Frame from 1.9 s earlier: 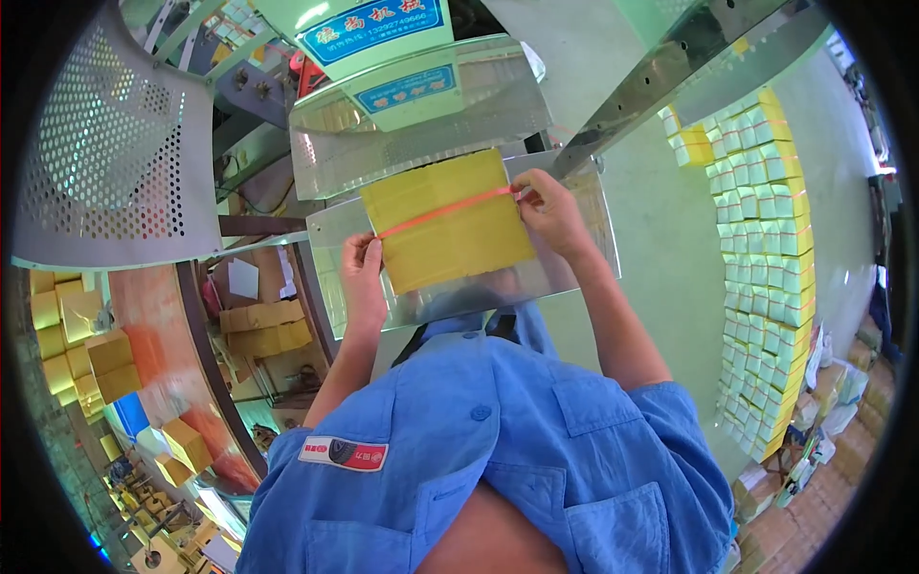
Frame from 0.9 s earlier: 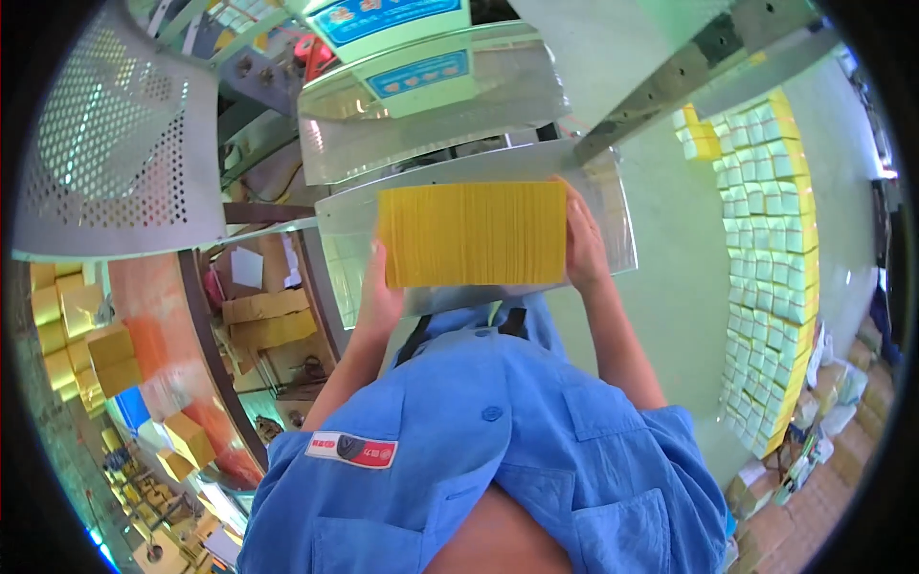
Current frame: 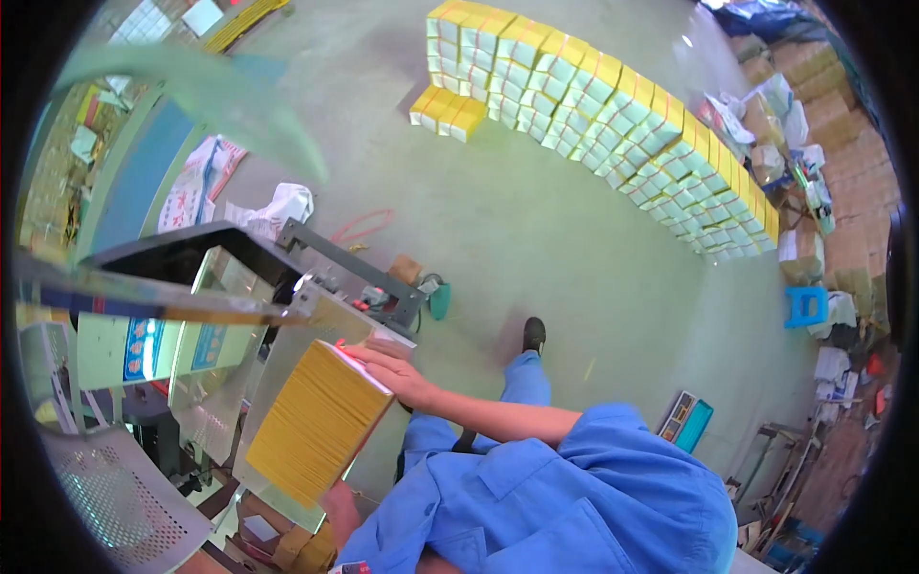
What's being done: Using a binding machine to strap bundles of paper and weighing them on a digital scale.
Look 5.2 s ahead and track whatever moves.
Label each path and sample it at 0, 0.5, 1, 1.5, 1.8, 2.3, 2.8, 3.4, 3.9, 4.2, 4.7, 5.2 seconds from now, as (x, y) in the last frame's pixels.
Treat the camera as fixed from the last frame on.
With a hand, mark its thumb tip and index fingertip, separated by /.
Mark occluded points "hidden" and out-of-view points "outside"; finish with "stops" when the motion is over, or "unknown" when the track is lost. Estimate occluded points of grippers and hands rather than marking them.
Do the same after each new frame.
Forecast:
yellow paper bundle with red strap: (319, 420) (541, 221) (517, 133) (498, 137) (495, 144) (495, 144) (495, 147) (494, 147) (493, 132) (493, 129) (493, 129) hidden
left hand: (294, 421)/(299, 401) (469, 245)/(476, 243) (470, 143)/(482, 148) (469, 151)/(477, 152) (470, 158)/(478, 168) (478, 156)/(486, 171) (478, 159)/(487, 173) (479, 159)/(486, 170) (481, 145)/(483, 155) (466, 194)/(455, 212) (586, 324)/(593, 325) (647, 312)/(645, 304)
right hand: (370, 367)/(349, 350) (587, 207)/(570, 214) (543, 124)/(534, 139) (509, 125)/(513, 137) (503, 130)/(503, 139) (513, 135)/(510, 138) (515, 140)/(511, 146) (513, 138)/(512, 146) (518, 128)/(515, 134) (540, 146)/(531, 145) (535, 179)/(530, 182) (501, 280)/(495, 286)

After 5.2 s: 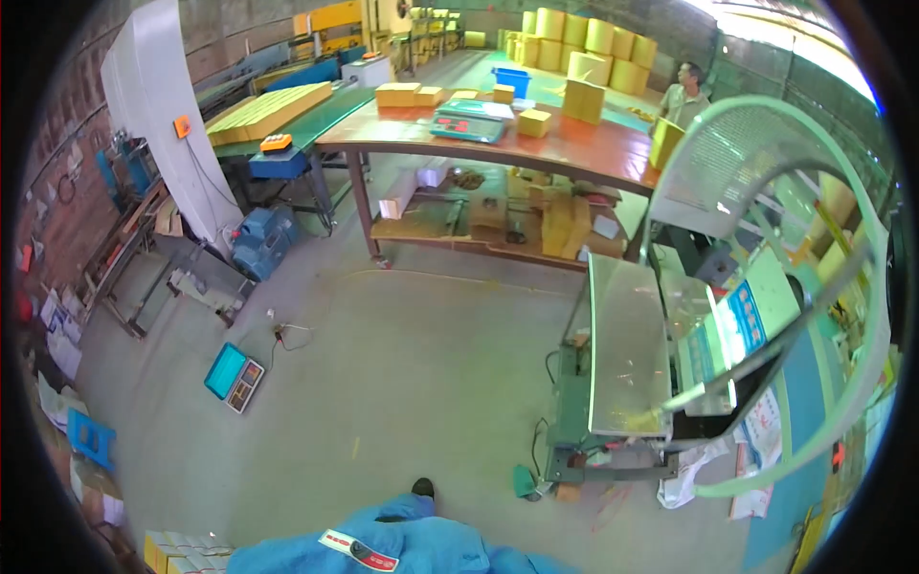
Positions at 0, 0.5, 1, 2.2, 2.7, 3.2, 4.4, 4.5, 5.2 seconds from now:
white paper sheet: hidden hidden hidden (507, 98) (477, 116) (447, 118) (673, 138) (675, 138) (671, 145)
white paper sheet: hidden hidden hidden (508, 97) (501, 122) (507, 108) (630, 173) (661, 177) (664, 187)
left hand: (321, 508)/(321, 515) (327, 395)/(328, 402) (409, 231)/(409, 239) (485, 102)/(484, 104) (470, 112)/(466, 111) (437, 114)/(435, 112) (665, 128)/(664, 128) (665, 125)/(660, 123) (672, 139)/(674, 142)
right hand: (492, 514)/(494, 508) (453, 376)/(452, 374) (513, 181)/(514, 186) (516, 102)/(514, 107) (508, 123)/(514, 127) (518, 113)/(520, 114) (641, 181)/(641, 183) (659, 179)/(659, 178) (670, 189)/(670, 186)

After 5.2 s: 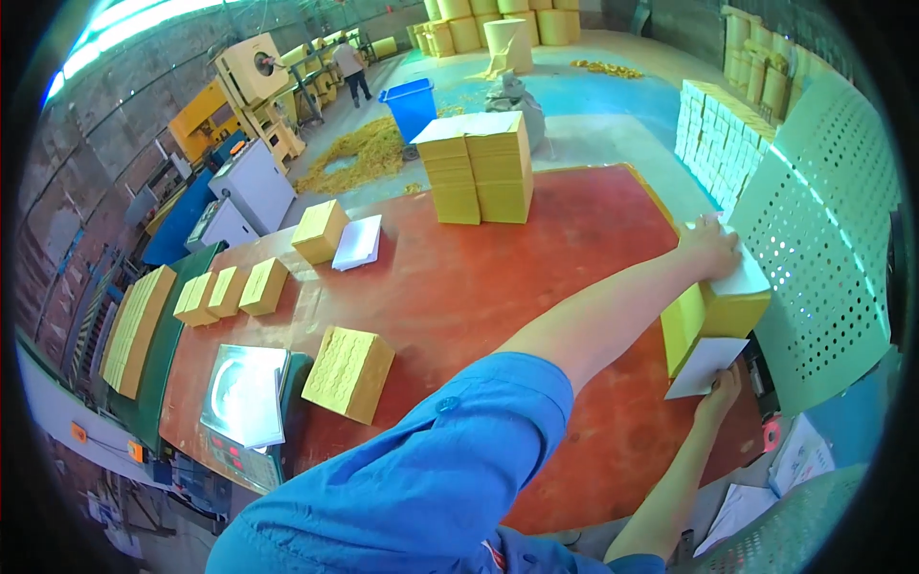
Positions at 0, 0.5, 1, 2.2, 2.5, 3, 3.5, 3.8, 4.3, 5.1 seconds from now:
yellow paper bundle with a middle seam: (711, 309) (555, 493) outside outside outside outside hidden outside outside hidden
white paper sheet: (732, 264) (546, 494) outside hidden hidden hidden hidden hidden hidden hidden
white paper sheet: (707, 367) (562, 562) outside hidden hidden hidden hidden hidden hidden hidden
left hand: (738, 254)/(735, 243) (573, 495)/(615, 466) outside outside outside outside outside outside outside outside
right hand: (720, 378)/(720, 357) (574, 558)/(573, 543) outside unknown

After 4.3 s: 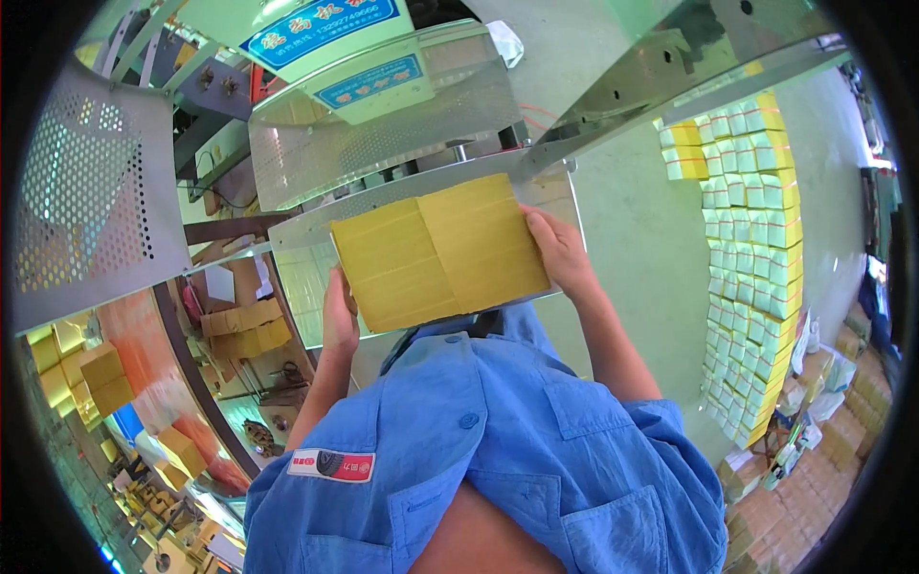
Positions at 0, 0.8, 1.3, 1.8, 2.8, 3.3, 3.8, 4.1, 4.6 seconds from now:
yellow paper bundle with a middle seam: (439, 251) (434, 190) (460, 174) (440, 181) (448, 175) (448, 231) (434, 233) (440, 233) (447, 230)
white paper sheet: (530, 184) (530, 141) hidden hidden hidden hidden hidden hidden hidden
left hand: (340, 270)/(358, 256) (372, 244)/(384, 230) (376, 228)/(392, 213) (347, 223)/(357, 189) (359, 220)/(365, 191) (344, 236)/(375, 233) (333, 236)/(357, 235) (339, 235)/(365, 227) (354, 235)/(385, 215)
right hand: (533, 217)/(518, 210) (542, 205)/(534, 167) (581, 219)/(575, 208) (365, 230)/(330, 194) (536, 211)/(540, 185) (520, 207)/(529, 205) (525, 201)/(516, 193) (529, 201)/(520, 197) (537, 202)/(518, 186)

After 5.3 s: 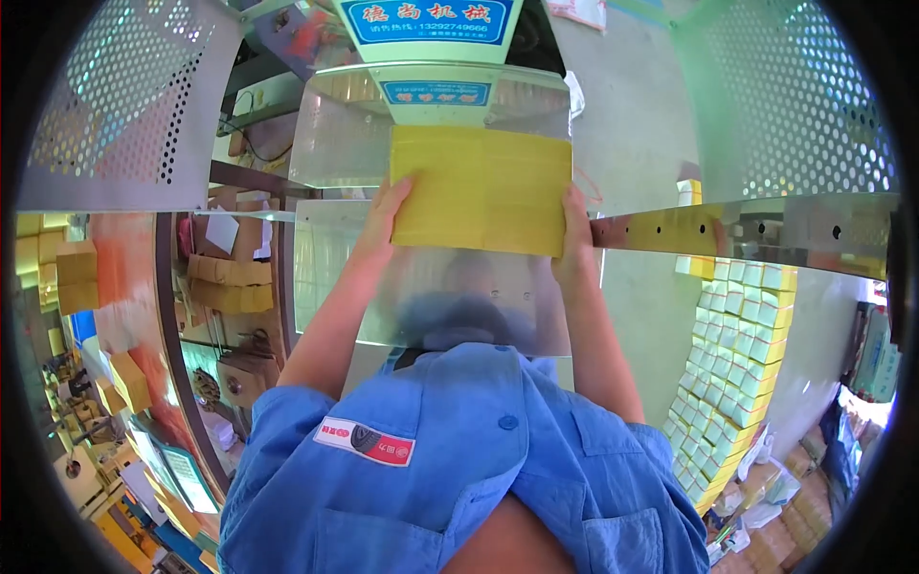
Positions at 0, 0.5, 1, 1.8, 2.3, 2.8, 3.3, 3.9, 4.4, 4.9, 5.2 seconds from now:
yellow paper bundle with a middle seam: (480, 191) (489, 187) (485, 183) (439, 266) (443, 275) (434, 279) (435, 280) (438, 280) (441, 277) (441, 261) (449, 292)
left hand: (406, 179)/(418, 165) (421, 178)/(430, 166) (425, 178)/(432, 170) (353, 261)/(374, 267) (351, 263)/(356, 267) (360, 274)/(355, 266) (359, 269)/(353, 266) (351, 269)/(350, 265) (354, 258)/(355, 252) (351, 252)/(365, 238) (359, 277)/(369, 238)
right hand: (569, 187)/(554, 175) (576, 192)/(557, 182) (561, 188)/(540, 182) (528, 269)/(513, 257) (530, 285)/(529, 278) (521, 296)/(518, 287) (519, 300)/(519, 293) (525, 297)/(523, 292) (526, 293)/(526, 286) (539, 282)/(524, 261) (554, 291)/(561, 259)

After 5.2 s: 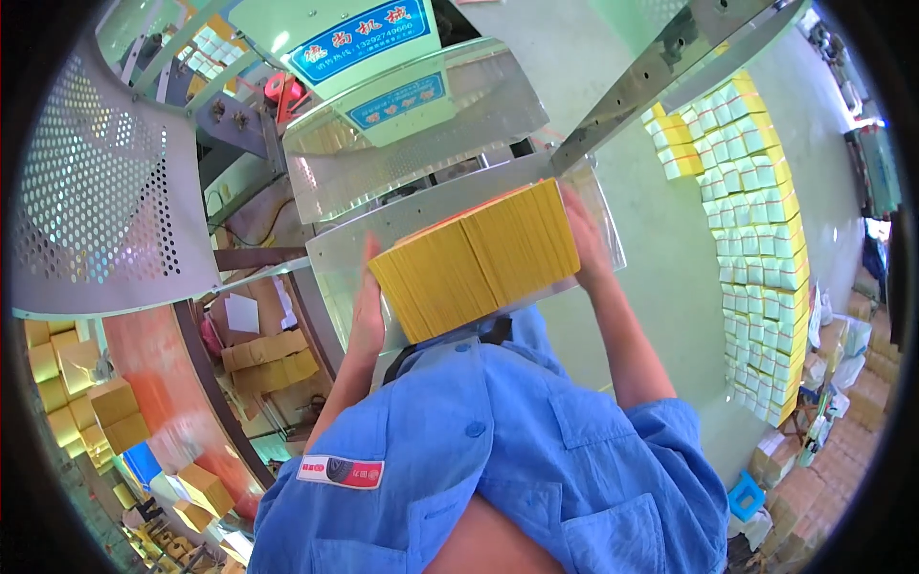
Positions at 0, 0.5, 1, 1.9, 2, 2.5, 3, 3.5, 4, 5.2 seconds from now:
yellow paper bundle with a middle seam: (475, 258) (481, 235) (451, 246) (729, 243) (724, 236) (711, 214) (687, 211) (686, 203) (686, 203) hidden
left hand: (390, 276)/(384, 241) (490, 291)/(479, 227) (373, 299)/(385, 283) (719, 219)/(713, 213) (709, 209)/(703, 209) (699, 186)/(700, 193) (675, 195)/(676, 198) (667, 190)/(660, 201) (664, 193)/(648, 191) (657, 387)/(649, 390)
right hand: (564, 213)/(557, 186) (499, 239)/(496, 193) (538, 201)/(521, 188) (754, 265)/(742, 256) (752, 251)/(741, 245) (734, 216)/(722, 223) (703, 198)/(697, 209) (706, 212)/(705, 218) (703, 212)/(696, 217) (636, 263)/(624, 259)

